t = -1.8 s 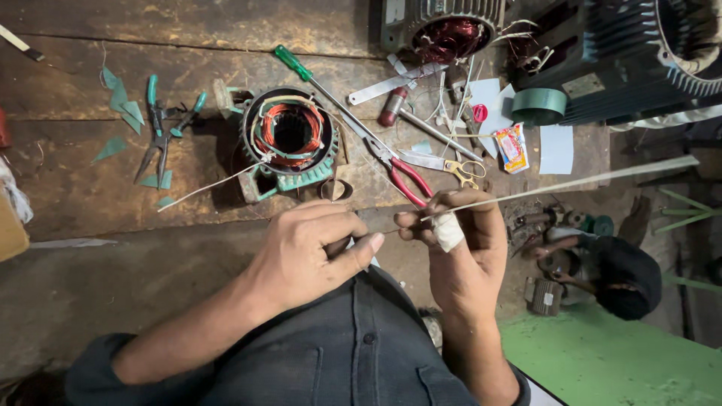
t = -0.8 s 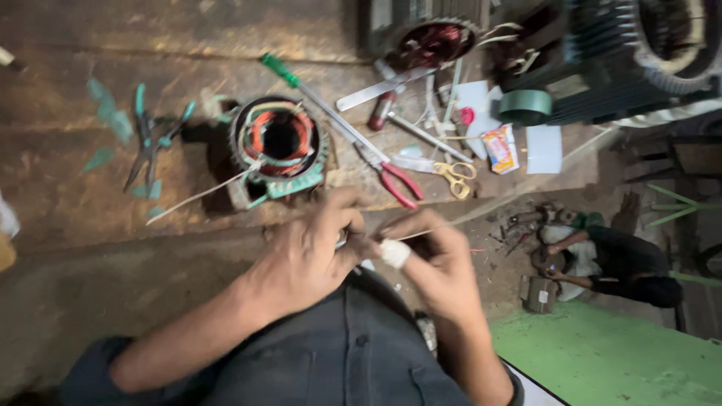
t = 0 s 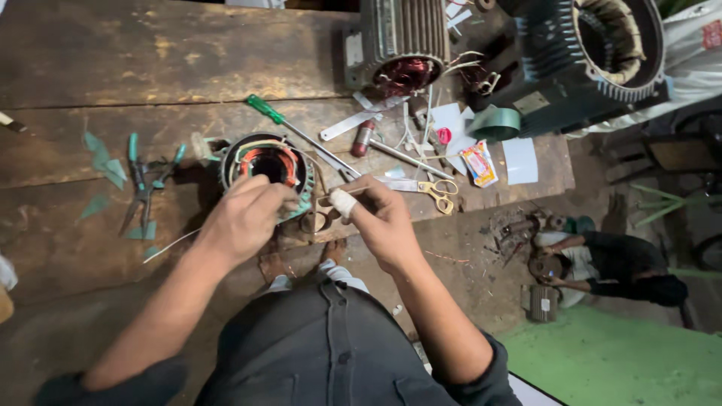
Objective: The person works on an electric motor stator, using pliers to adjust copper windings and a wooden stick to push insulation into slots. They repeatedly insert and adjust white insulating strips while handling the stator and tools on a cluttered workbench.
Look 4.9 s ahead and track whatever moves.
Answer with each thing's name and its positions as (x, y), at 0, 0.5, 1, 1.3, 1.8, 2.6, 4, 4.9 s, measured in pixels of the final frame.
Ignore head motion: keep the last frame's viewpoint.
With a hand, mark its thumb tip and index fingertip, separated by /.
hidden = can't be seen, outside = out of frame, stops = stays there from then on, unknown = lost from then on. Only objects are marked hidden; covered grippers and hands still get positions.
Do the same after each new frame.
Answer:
gold-handled scissors: (424, 187) (424, 187) (424, 187) (424, 187) (424, 187) (424, 187) (424, 187) (434, 208)
thin white insulating sleeve: (355, 191) (352, 182) (314, 238) (283, 284) (209, 170) (224, 190) stops
thin white insulating sleeve: hidden hidden hidden hidden hidden hidden (383, 238) (429, 176)
left hand: (272, 207)/(291, 196) (279, 202)/(289, 192) (308, 253)/(325, 231) (274, 261)/(289, 253) (181, 186)/(176, 194) (372, 256)/(354, 233) (362, 267)/(360, 244) (415, 191)/(408, 187)
right hand: (337, 199)/(334, 197) (402, 179)/(395, 170) (414, 246)/(400, 233) (346, 353)/(341, 336) (374, 330)/(362, 293) (440, 194)/(436, 188) (380, 243)/(373, 228) (441, 227)/(442, 218)

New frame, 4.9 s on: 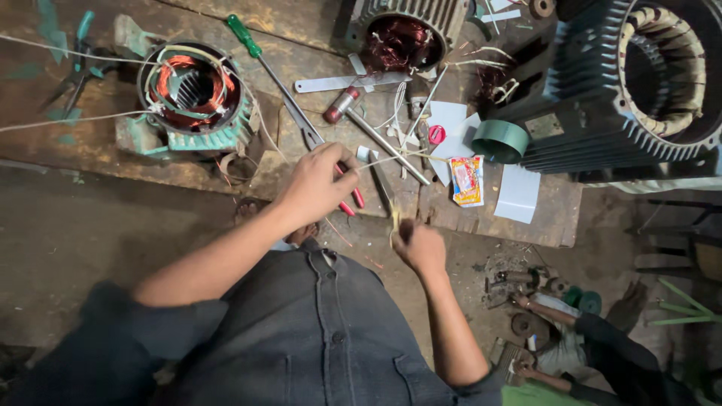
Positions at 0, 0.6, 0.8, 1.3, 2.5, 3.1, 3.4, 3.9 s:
gold-handled scissors: (393, 209) (386, 203) (401, 191) (390, 184) stops
thin white insulating sleeve: (378, 161) (373, 151) hidden hidden (439, 207) (425, 207) (414, 233) (417, 227)
left hand: (355, 172)/(350, 165) (369, 160)/(365, 151) (374, 195)/(383, 185) (278, 170)/(299, 150) (325, 250)/(323, 241) (324, 252)/(322, 245) (323, 246)/(317, 231) (302, 234)/(309, 209)
right hand: (392, 231)/(399, 223) (382, 232)/(389, 237) (412, 204)/(411, 194) (410, 206)/(399, 201) (375, 233)/(382, 212) (370, 236)/(380, 216) (355, 245)/(369, 227) (346, 235)/(361, 224)

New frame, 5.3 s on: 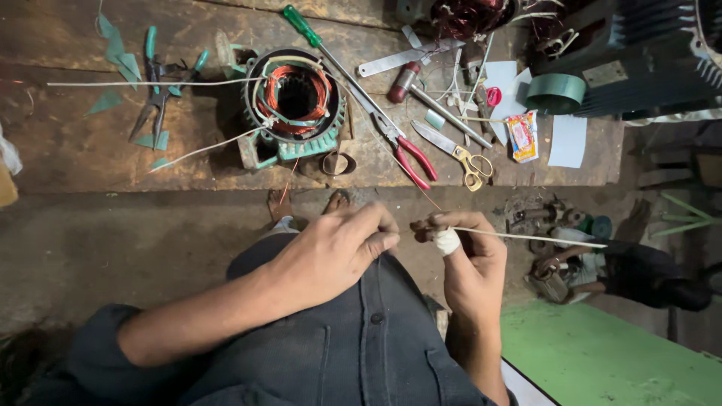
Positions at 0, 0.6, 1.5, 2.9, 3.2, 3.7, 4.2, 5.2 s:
thin white insulating sleeve: (519, 237) (506, 229) (497, 214) (462, 279) (390, 252) (328, 186) (308, 184) (308, 184)
left hand: (397, 243)/(388, 233) (384, 246)/(377, 231) (371, 231)/(367, 216) (434, 280)/(456, 259) (397, 241)/(412, 250) (322, 184)/(340, 172) (278, 204)/(273, 196) unknown
right hand: (437, 233)/(434, 224) (429, 230)/(425, 224) (429, 222)/(425, 220) (491, 289)/(499, 281) (578, 289)/(580, 285) (565, 298)/(571, 297) (419, 242)/(415, 227) (413, 190)/(402, 172)

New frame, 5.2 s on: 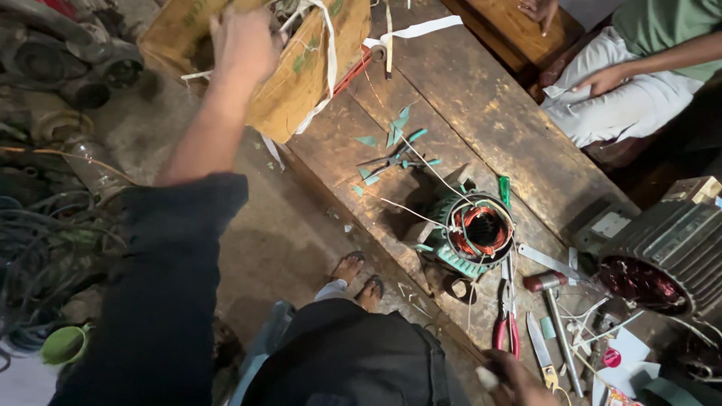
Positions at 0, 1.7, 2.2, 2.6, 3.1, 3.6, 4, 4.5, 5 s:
gold-handled scissors: (547, 370) (547, 370) (547, 370) (547, 370) (547, 370) (547, 370) (547, 370) (547, 370) (542, 401)
long white sleeve tubing: hidden (502, 204) outside outside outside outside outside outside outside
white-sleeved copper lead wire: (412, 212) (412, 212) (412, 212) (412, 212) (472, 289) (484, 320) (497, 324) (478, 315) (459, 307)

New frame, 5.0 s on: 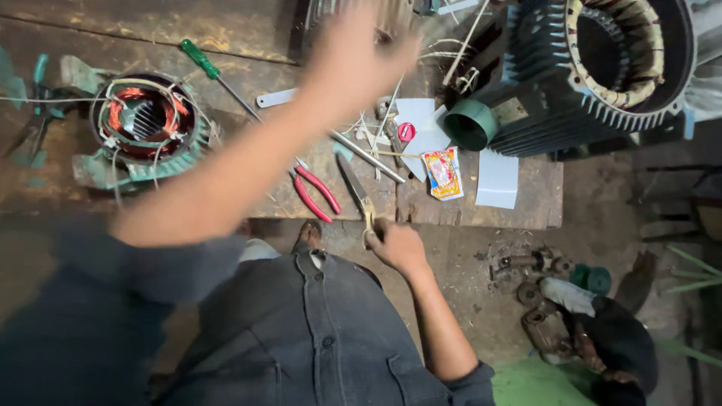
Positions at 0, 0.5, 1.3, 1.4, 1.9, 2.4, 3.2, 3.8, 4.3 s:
gold-handled scissors: (365, 205) (368, 222) (294, 171) (280, 161) stops
long white sleeve tubing: (493, 145) (562, 75) (429, 111) stops
thick white sleeve piece: hidden hidden hidden hidden (452, 165) (416, 140) (372, 129) (387, 171) (309, 169)
white-sleeved copper lead wire: (115, 175) (115, 175) (115, 175) (115, 175) (150, 168) (180, 180) (178, 182) (170, 178) hidden
right hand: (369, 234)/(379, 229) (374, 251)/(369, 252) (384, 205)/(366, 204) (389, 208)/(373, 210) (384, 202)/(373, 185) (366, 184)/(370, 162) (345, 178)/(342, 157) (323, 217)/(326, 198) (266, 199)/(271, 184)

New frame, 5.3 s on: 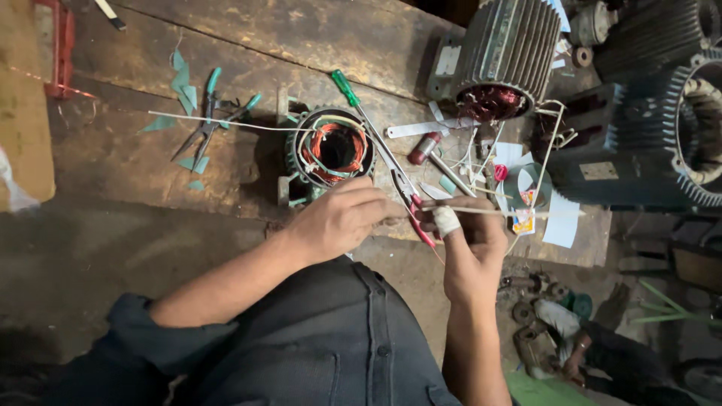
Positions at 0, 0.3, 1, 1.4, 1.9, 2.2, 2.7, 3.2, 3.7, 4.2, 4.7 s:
thick white sleeve piece: (496, 212) (468, 216) (390, 206) (380, 255) (298, 207) (263, 152) stops
left hand: (379, 224)/(402, 210) (373, 203)/(390, 191) (339, 206)/(360, 192) (326, 233)/(348, 219) (303, 217)/(321, 207) (317, 312)/(328, 278) (298, 225)/(286, 218) (291, 205)/(295, 200) (299, 197)/(308, 185) (310, 181)/(314, 177) (307, 191)/(308, 185)
right hand: (442, 214)/(444, 205) (415, 219)/(419, 209) (380, 204)/(383, 208) (474, 319)/(459, 310) outside/(363, 394) (377, 328)/(364, 317) (343, 236)/(359, 238) (330, 243)/(329, 223) (325, 238)/(327, 216) (319, 224)/(312, 207) (321, 228)/(314, 210)

